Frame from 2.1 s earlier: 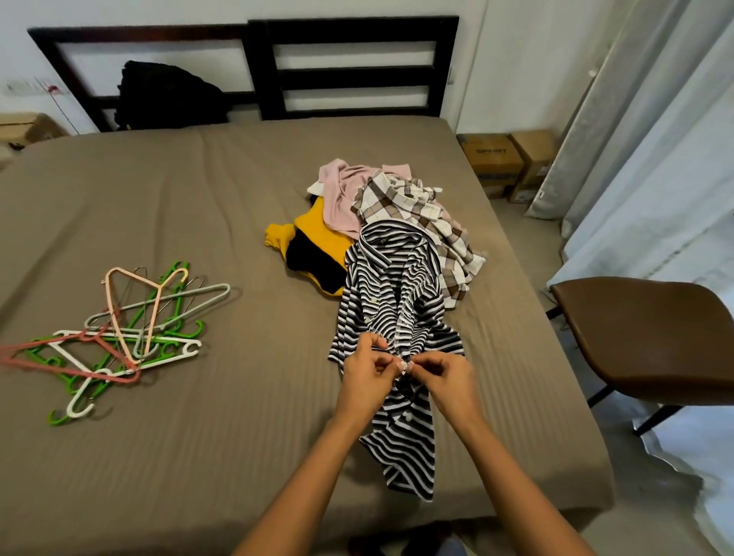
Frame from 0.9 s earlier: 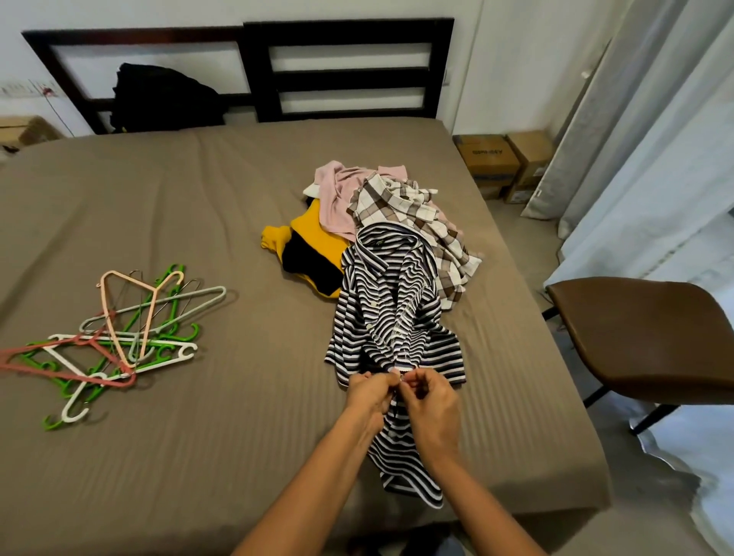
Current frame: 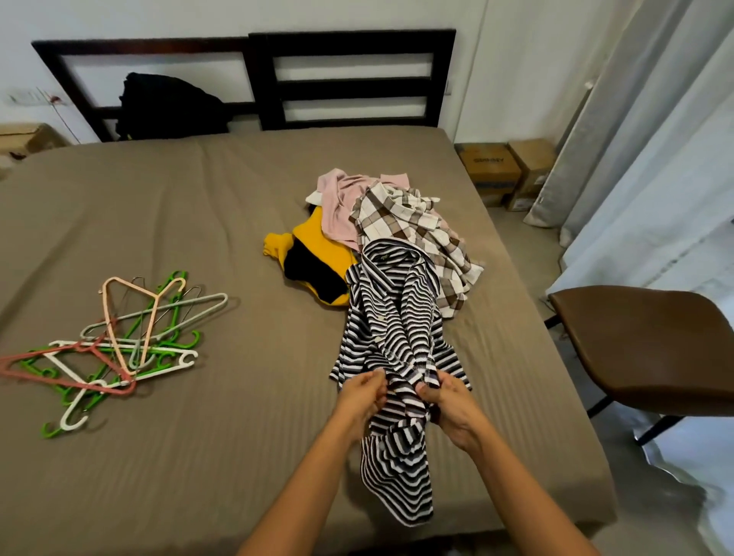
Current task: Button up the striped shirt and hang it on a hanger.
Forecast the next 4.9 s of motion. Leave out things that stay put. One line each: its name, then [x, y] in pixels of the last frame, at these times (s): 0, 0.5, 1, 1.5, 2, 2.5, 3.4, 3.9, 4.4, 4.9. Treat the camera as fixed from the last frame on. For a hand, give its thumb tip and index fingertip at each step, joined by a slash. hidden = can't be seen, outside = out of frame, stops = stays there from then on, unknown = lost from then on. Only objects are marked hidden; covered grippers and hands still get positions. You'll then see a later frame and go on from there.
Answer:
black and white striped shirt: [399, 361] [404, 374] [402, 370] [398, 355] [404, 368] [407, 380] [406, 384] [406, 380] [408, 383] [412, 383]
left hand: [385, 371]/[390, 376] [401, 355]/[398, 357] [399, 329]/[387, 327] [420, 370]/[409, 363] [433, 424]/[413, 413] [415, 351]/[418, 354] [409, 359]/[416, 361] [364, 352]/[370, 357] [402, 357]/[402, 360] [404, 351]/[404, 356]
right hand: [412, 391]/[405, 375] [423, 367]/[414, 381] [413, 362]/[424, 358] [425, 358]/[432, 346] [446, 335]/[459, 322] [416, 362]/[422, 352] [416, 369]/[408, 369] [441, 391]/[453, 384] [429, 363]/[438, 353] [451, 347]/[450, 348]

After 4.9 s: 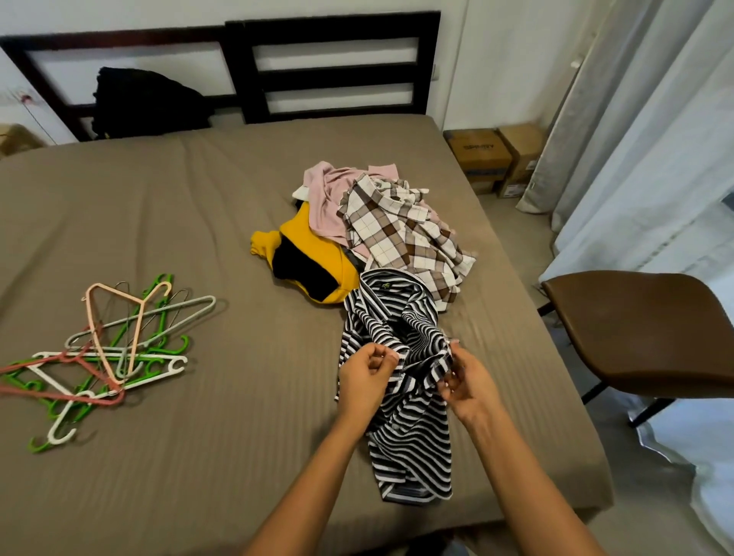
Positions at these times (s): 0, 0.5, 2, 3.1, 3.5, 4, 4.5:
black and white striped shirt: [404, 384] [402, 384] [394, 379] [400, 393] stops
left hand: [395, 351]/[395, 357] [405, 355]/[405, 358] [397, 367]/[401, 369] [388, 354]/[391, 349] [395, 340]/[399, 343] [403, 350]/[397, 353] [404, 360]/[404, 365]
right hand: [443, 345]/[442, 346] [414, 360]/[414, 353] [408, 353]/[407, 377] [444, 360]/[449, 353] [424, 335]/[426, 341] [407, 352]/[411, 343] [408, 361]/[409, 357]

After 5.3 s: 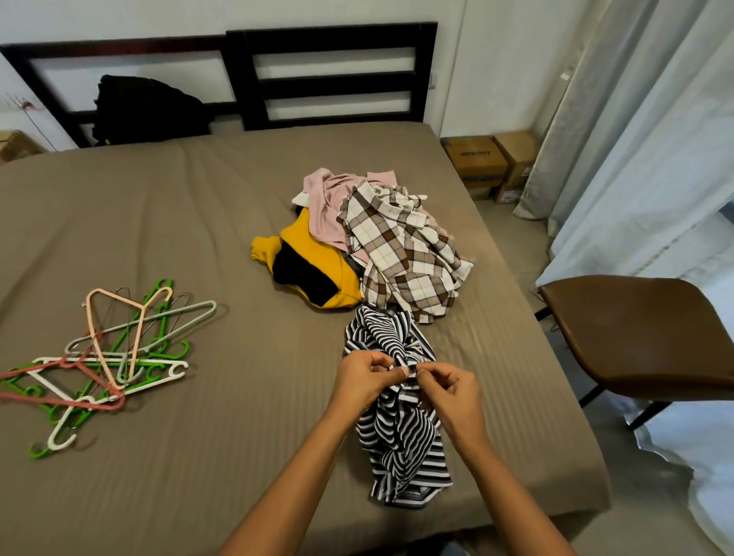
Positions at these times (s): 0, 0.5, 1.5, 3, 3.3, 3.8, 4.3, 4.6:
black and white striped shirt: [400, 407] [401, 409] [402, 410] [422, 397] [425, 366] [409, 359] [407, 364] [415, 365]
left hand: [410, 368]/[399, 371] [410, 369]/[412, 380] [402, 388]/[404, 381] [417, 348]/[412, 356] [374, 353]/[354, 335] [335, 279]/[357, 263] [363, 258]/[380, 236] [362, 243]/[337, 248]
right hand: [418, 370]/[410, 368] [409, 377]/[411, 377] [416, 365]/[416, 368] [426, 279]/[417, 277] [446, 258]/[434, 253] [476, 280]/[494, 267] [394, 317]/[397, 312] [405, 293]/[401, 299]

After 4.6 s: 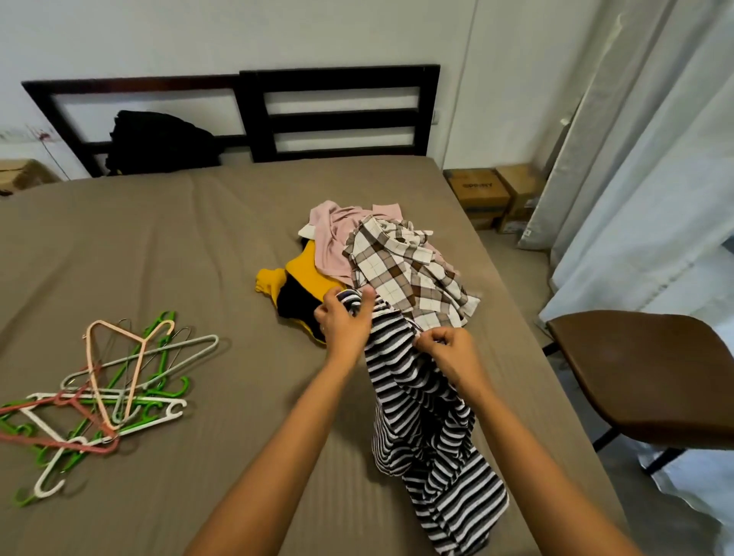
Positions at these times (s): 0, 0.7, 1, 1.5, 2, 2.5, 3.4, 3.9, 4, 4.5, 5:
black and white striped shirt: [427, 418] [429, 411] [428, 409] [416, 422] [416, 425] [417, 433] [426, 448] [426, 450] [426, 451] [427, 455] [431, 460]
left hand: [372, 289]/[345, 291] [397, 324]/[350, 316] [418, 326]/[410, 342] [407, 336]/[407, 345] [418, 345]/[410, 359] [422, 357]/[409, 366] [422, 372]/[409, 379] [425, 377]/[413, 381] [423, 377]/[412, 382] [424, 384]/[412, 388] [430, 387]/[425, 394]
right hand: [415, 340]/[411, 346] [415, 332]/[403, 339] [417, 333]/[401, 340] [431, 340]/[438, 322] [426, 349]/[433, 319] [427, 353]/[429, 327] [429, 364]/[429, 335] [427, 378]/[432, 350] [427, 378]/[434, 352] [430, 389]/[437, 354] [437, 402]/[450, 383]

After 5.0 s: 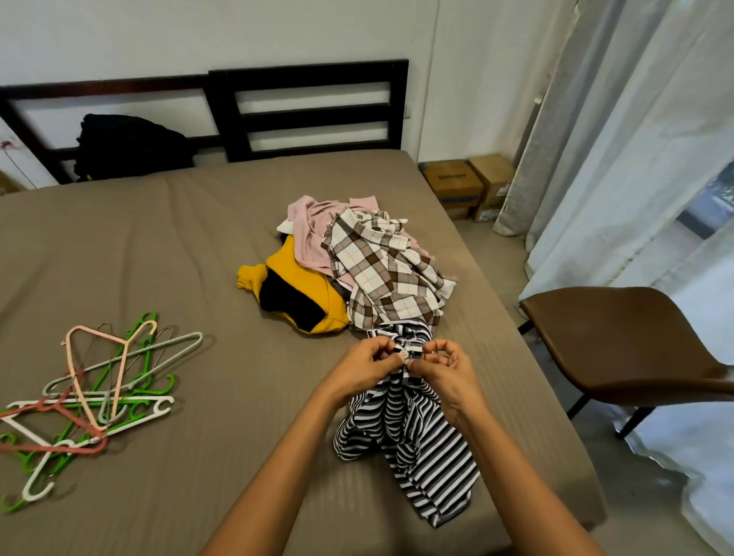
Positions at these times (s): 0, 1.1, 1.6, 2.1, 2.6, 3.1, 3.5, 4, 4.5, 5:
black and white striped shirt: [407, 420] [402, 427] [409, 432] [411, 435] [416, 440] [408, 396] [424, 370] [417, 379] [423, 402] [418, 395]
left hand: [404, 355]/[400, 361] [395, 360]/[393, 365] [393, 363]/[402, 368] [396, 374]/[401, 381] [388, 375]/[395, 382] [368, 325]/[338, 325] [365, 265]/[375, 263] [359, 243]/[364, 222] [357, 286]/[333, 254] [295, 199]/[307, 182]
right hand: [411, 368]/[422, 350] [405, 363]/[417, 354] [402, 374]/[416, 371] [411, 376]/[419, 375] [404, 381]/[407, 384] [404, 289]/[397, 284] [471, 250]/[487, 209] [436, 192]/[428, 195] [478, 230]/[460, 246] [480, 213]/[470, 223]

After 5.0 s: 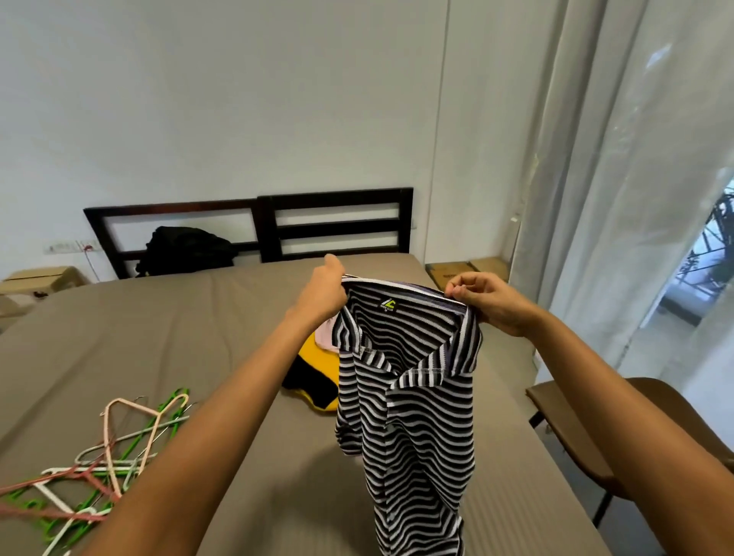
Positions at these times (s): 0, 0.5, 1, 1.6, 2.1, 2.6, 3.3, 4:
black and white striped shirt: [411, 413] [398, 400] [408, 431] [409, 542] [361, 466] [278, 442] stops
thin metal wire hanger: [131, 444] [131, 444] [131, 444] [131, 444] [131, 444] [131, 444] [122, 460] [90, 447]
left hand: [329, 282]/[338, 272] [304, 308]/[307, 295] [314, 347]/[316, 340] [316, 393]/[321, 374] [322, 428]/[317, 400] [164, 497]/[147, 474] [97, 528]/[100, 511] [81, 480]/[84, 483]
right hand: [450, 291]/[444, 298] [471, 277]/[474, 276] [500, 330]/[485, 314] [438, 365]/[440, 334] [341, 435]/[349, 395] [201, 475]/[201, 455] [122, 491]/[136, 488] [138, 446]/[132, 450]

